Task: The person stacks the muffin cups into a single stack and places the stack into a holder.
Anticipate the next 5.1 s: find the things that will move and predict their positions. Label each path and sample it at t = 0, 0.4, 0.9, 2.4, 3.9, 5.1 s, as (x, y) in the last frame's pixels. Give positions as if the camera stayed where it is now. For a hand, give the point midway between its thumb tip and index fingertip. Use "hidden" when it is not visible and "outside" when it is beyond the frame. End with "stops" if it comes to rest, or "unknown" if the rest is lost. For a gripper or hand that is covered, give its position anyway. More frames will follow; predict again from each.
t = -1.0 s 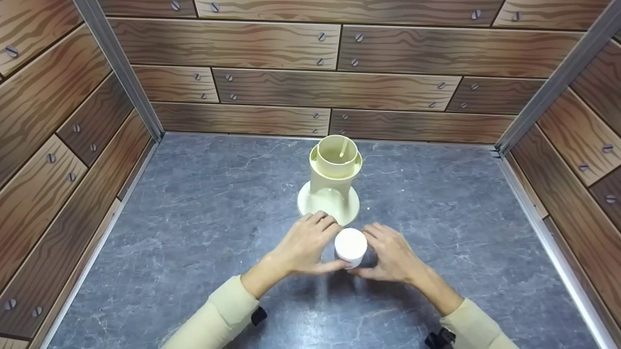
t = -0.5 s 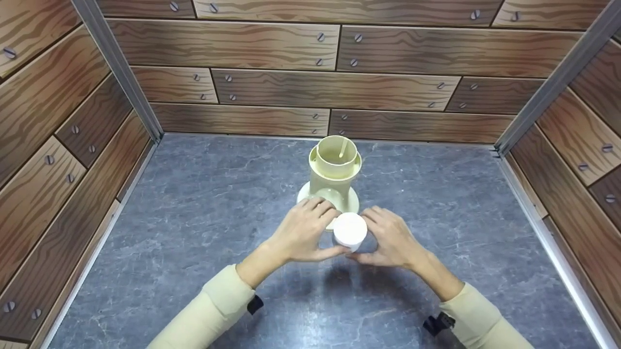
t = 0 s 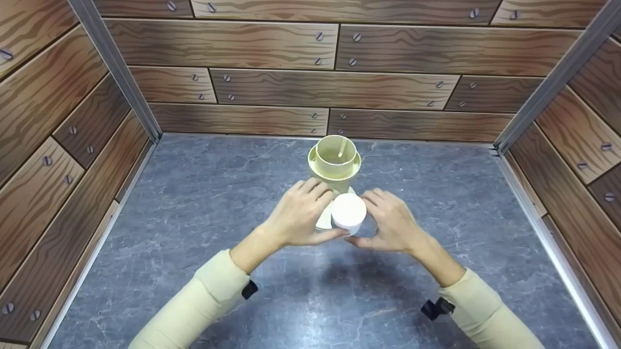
stack of white muffin cups: (348, 213) (348, 198) (345, 176) (343, 135) (338, 141) (337, 143)
left hand: (350, 219) (350, 203) (346, 184) (340, 149) (336, 154) (332, 158)
right hand: (357, 226) (356, 210) (354, 190) (351, 152) (347, 157) (351, 157)

